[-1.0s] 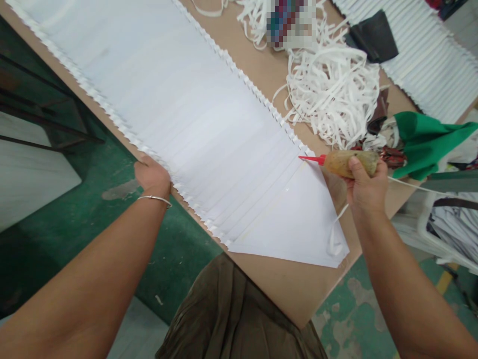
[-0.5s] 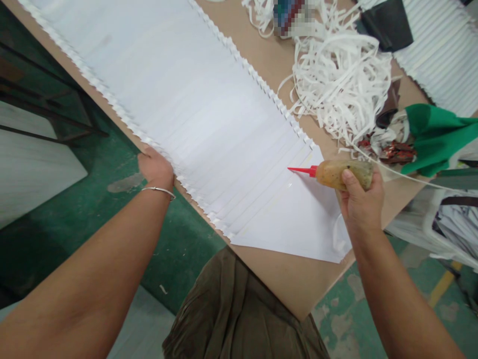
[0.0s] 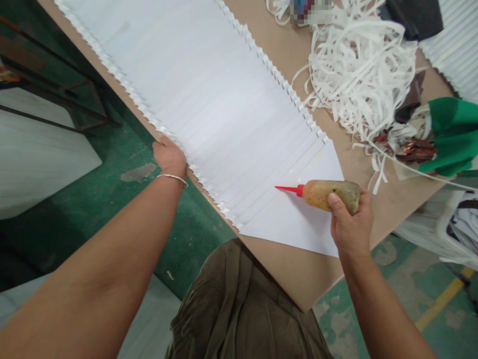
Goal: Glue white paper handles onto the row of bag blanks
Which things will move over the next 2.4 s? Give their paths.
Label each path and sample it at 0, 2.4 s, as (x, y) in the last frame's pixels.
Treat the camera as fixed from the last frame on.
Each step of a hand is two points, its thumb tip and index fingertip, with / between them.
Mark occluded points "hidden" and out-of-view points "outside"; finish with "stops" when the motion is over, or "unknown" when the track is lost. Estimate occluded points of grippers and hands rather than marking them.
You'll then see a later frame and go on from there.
amber glue squeeze bottle with red nozzle: (326, 194) (330, 179)
right hand: (330, 197)/(348, 185) (335, 178)/(351, 171)

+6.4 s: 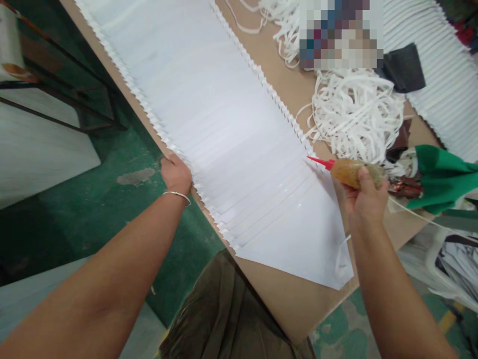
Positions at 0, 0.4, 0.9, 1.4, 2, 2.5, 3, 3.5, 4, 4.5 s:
amber glue squeeze bottle with red nozzle: (353, 173) (347, 167) (326, 188) (286, 216) (287, 225) (346, 161) (333, 168) (301, 194) (259, 218) (334, 178)
right hand: (363, 168)/(372, 169) (355, 163)/(364, 164) (332, 186)/(345, 183) (286, 219)/(307, 206) (278, 240)/(308, 226) (356, 156)/(362, 158) (342, 163)/(353, 163) (303, 195)/(322, 188) (256, 224)/(278, 205) (329, 183)/(362, 172)

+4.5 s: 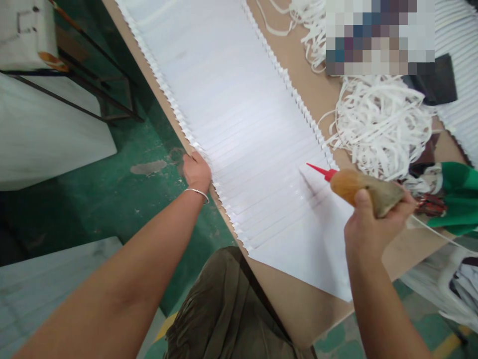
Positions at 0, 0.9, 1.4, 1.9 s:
amber glue squeeze bottle with red nozzle: (360, 189) (347, 176) (306, 198) (268, 218)
right hand: (355, 195)/(392, 186) (354, 173)/(369, 172) (306, 200)/(329, 190) (263, 228)/(287, 208)

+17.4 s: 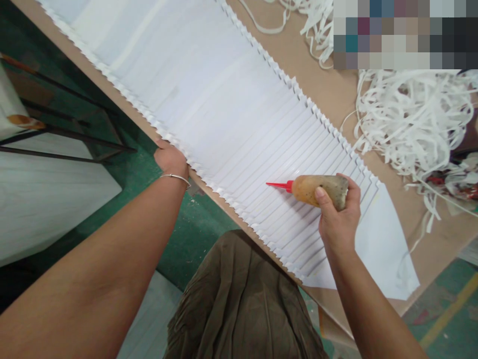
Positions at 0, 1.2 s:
amber glue squeeze bottle with red nozzle: (315, 189) (375, 134)
right hand: (318, 191)/(338, 178) (384, 128)/(400, 129)

